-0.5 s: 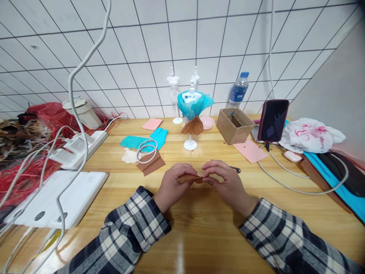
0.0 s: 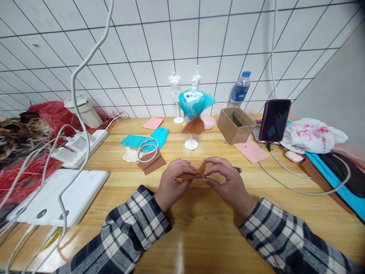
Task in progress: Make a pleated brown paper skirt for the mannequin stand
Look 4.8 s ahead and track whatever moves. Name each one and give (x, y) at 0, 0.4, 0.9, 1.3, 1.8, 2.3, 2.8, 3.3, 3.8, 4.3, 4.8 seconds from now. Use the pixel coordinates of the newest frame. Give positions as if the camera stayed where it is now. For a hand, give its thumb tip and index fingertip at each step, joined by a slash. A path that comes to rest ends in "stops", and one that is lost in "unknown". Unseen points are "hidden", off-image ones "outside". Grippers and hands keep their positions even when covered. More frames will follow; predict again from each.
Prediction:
pleated brown paper piece: (197, 174) (194, 178) (199, 185) (198, 184) (199, 185) (199, 182) (201, 170) (208, 184) (190, 160) stops
mannequin stand with blue paper dress: (194, 113) (194, 113) (194, 113) (194, 113) (194, 113) (194, 113) (193, 114) (178, 131) (179, 140) (183, 141) (185, 142)
left hand: (192, 175)/(196, 176) (197, 177)/(198, 178) (199, 183)/(199, 181) (201, 179)/(198, 177) (197, 172)/(195, 179) (197, 171)/(195, 176) (194, 142)/(186, 134) (182, 161)/(182, 163) (185, 175)/(185, 182) (189, 179)/(189, 183) (188, 180)/(187, 185)
right hand: (204, 178)/(206, 176) (205, 178)/(208, 179) (207, 183)/(205, 178) (202, 178)/(204, 175) (202, 178)/(204, 177) (202, 175)/(204, 172) (209, 165)/(209, 164) (214, 169)/(213, 168) (196, 144)/(197, 144) (193, 145)/(194, 146) (193, 147)/(196, 145)

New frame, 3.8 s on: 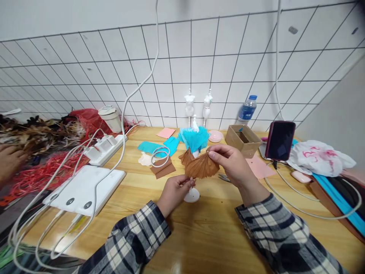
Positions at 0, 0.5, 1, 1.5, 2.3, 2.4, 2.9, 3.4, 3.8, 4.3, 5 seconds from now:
mannequin stand with blue paper dress: (194, 149) (197, 150) (199, 151) (202, 153) (202, 151) (201, 151) (202, 152) (199, 150) (199, 150) (202, 151) (204, 152)
left hand: (195, 181)/(194, 188) (198, 185)/(198, 189) (198, 186)/(195, 191) (194, 186)/(193, 190) (198, 187)/(198, 189) (198, 187)/(198, 188) (200, 187)/(200, 187) (198, 186)/(198, 185) (198, 184)/(197, 184) (199, 186)/(199, 186) (198, 189)/(198, 192)

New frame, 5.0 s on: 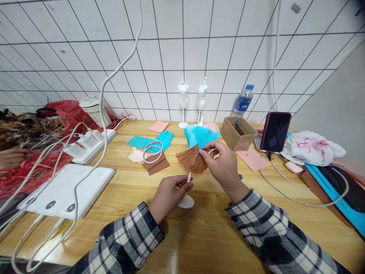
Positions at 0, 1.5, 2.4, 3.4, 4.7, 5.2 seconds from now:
pleated brown paper piece: (196, 160) (195, 162) (193, 155) (199, 142) (200, 138) (199, 144)
mannequin stand with blue paper dress: (198, 146) (201, 148) (190, 143) (194, 128) (198, 124) (196, 130)
left hand: (193, 184)/(193, 187) (193, 184)/(193, 190) (188, 177)/(189, 176) (188, 150)/(190, 153) (195, 150)/(194, 153) (184, 152)/(182, 149)
right hand: (201, 151)/(205, 151) (204, 158)/(198, 156) (197, 196)/(186, 189) (219, 163)/(220, 162) (214, 150)/(209, 156) (214, 165)/(214, 166)

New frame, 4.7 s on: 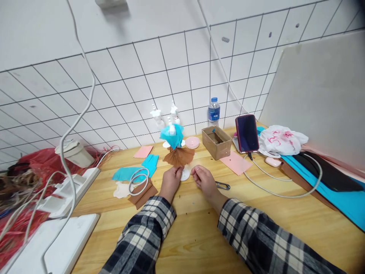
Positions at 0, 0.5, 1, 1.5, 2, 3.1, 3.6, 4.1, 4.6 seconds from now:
flat brown paper sheet: (143, 195) (143, 195) (140, 184) (135, 181) (149, 187) (173, 204) (177, 207) (181, 208) (174, 221)
black thread snips: (223, 186) hidden hidden hidden hidden (207, 184) (195, 192) (208, 178) (203, 179)
thin wooden toothpick: hidden hidden (203, 185) (192, 192) (181, 200) hidden hidden hidden hidden
left hand: (181, 169)/(182, 172) (169, 175)/(167, 172) (140, 187)/(140, 184) (135, 185)/(139, 176) (149, 188)/(153, 182) (172, 213)/(174, 191) (174, 204)/(177, 186) (176, 217)/(178, 208) (174, 205)/(182, 197)
right hand: (196, 167)/(193, 174) (200, 182)/(200, 182) (207, 185)/(208, 187) (185, 183)/(183, 178) (187, 198)/(179, 198) (202, 188)/(197, 180) (185, 199)/(189, 196) (199, 182)/(204, 181) (198, 182)/(197, 180)

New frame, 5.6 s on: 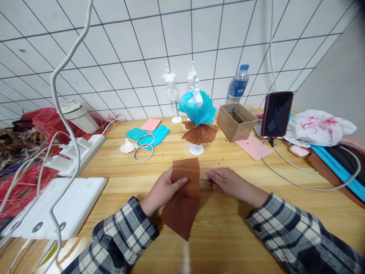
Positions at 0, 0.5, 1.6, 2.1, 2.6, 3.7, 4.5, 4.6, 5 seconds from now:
left hand: (189, 179)/(189, 169) (189, 177)/(186, 161) (191, 181)/(181, 154) (190, 183)/(176, 152) (191, 184)/(176, 153) (192, 184)/(177, 154) (193, 186)/(179, 154) stops
right hand: (207, 170)/(211, 186) (207, 171)/(212, 188) (203, 173)/(211, 189) (204, 172)/(211, 189) (202, 174)/(209, 190) (201, 174)/(209, 189) stops

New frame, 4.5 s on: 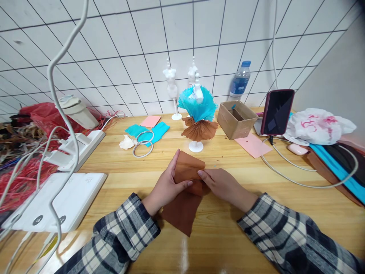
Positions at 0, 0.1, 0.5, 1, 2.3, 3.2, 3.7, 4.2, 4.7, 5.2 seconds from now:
left hand: (192, 182)/(178, 150) (192, 182)/(178, 150) (194, 182)/(179, 151) (188, 173)/(182, 153) (189, 179)/(189, 159) (192, 180)/(187, 156) (193, 182)/(190, 156) stops
right hand: (199, 172)/(205, 185) (199, 171)/(205, 185) (198, 172)/(203, 184) (201, 168)/(206, 183) (202, 168)/(209, 180) (202, 167)/(210, 179) (200, 167)/(206, 179) stops

